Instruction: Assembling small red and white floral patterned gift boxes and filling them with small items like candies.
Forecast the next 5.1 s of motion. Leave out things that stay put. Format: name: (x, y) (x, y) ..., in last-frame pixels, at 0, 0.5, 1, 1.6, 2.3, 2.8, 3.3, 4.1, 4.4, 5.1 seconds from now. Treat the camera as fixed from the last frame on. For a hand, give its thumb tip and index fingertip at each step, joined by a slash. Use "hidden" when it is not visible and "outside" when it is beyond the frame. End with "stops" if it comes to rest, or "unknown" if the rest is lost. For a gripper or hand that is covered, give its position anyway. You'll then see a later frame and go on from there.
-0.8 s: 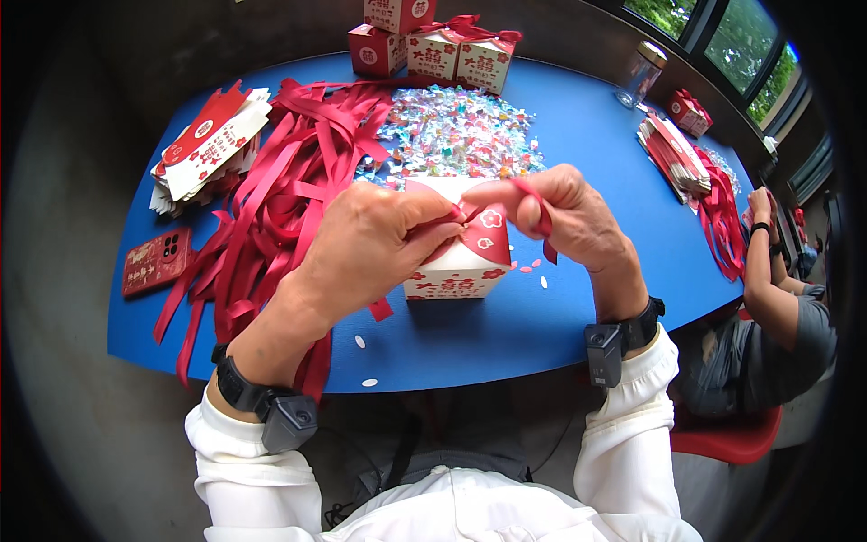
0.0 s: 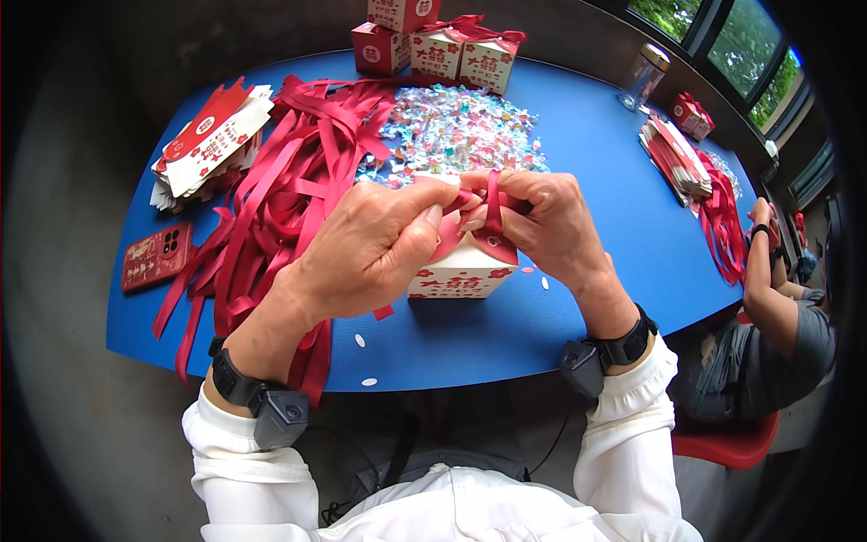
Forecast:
red satin ribbon: (477, 205) (476, 200) (482, 208) (477, 221) (489, 233) (482, 238) (470, 233) (473, 222) (478, 216) (479, 211)
left hand: (428, 213)/(458, 193) (434, 223)/(459, 206) (433, 225)/(457, 214) (433, 226)/(450, 224) (417, 237)/(483, 218) (423, 238)/(472, 213) (431, 231)/(447, 209) (436, 228)/(442, 214) (441, 223)/(447, 208) (422, 219)/(420, 218)
right hand: (475, 206)/(470, 187) (512, 187)/(479, 170) (546, 200)/(555, 199) (510, 241)/(494, 235) (456, 263)/(479, 231) (451, 237)/(468, 228) (471, 233)/(472, 228) (481, 226)/(489, 221) (485, 214)/(493, 210) (509, 204)/(522, 200)

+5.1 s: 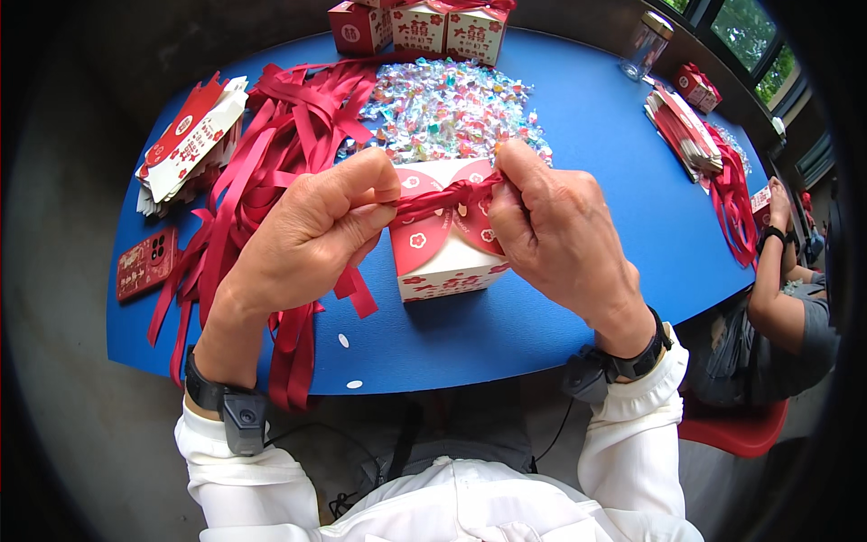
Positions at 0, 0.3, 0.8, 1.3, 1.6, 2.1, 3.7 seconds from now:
red and white floral gift box: (448, 236) (442, 233) (433, 237) stops
red satin ribbon: (455, 196) (445, 211) (434, 215) (434, 214) (435, 215) (438, 213) (428, 211)
left hand: (389, 210)/(385, 209) (371, 218)/(367, 216) (350, 219)/(339, 222) (343, 217)/(335, 216) (346, 225)/(337, 222) (344, 218)/(330, 216) (378, 310)/(386, 178)
right hand: (493, 187)/(509, 182) (500, 204)/(513, 202) (510, 221)/(528, 218) (506, 221)/(519, 221) (509, 217)/(518, 218) (507, 211)/(510, 207) (468, 296)/(451, 155)

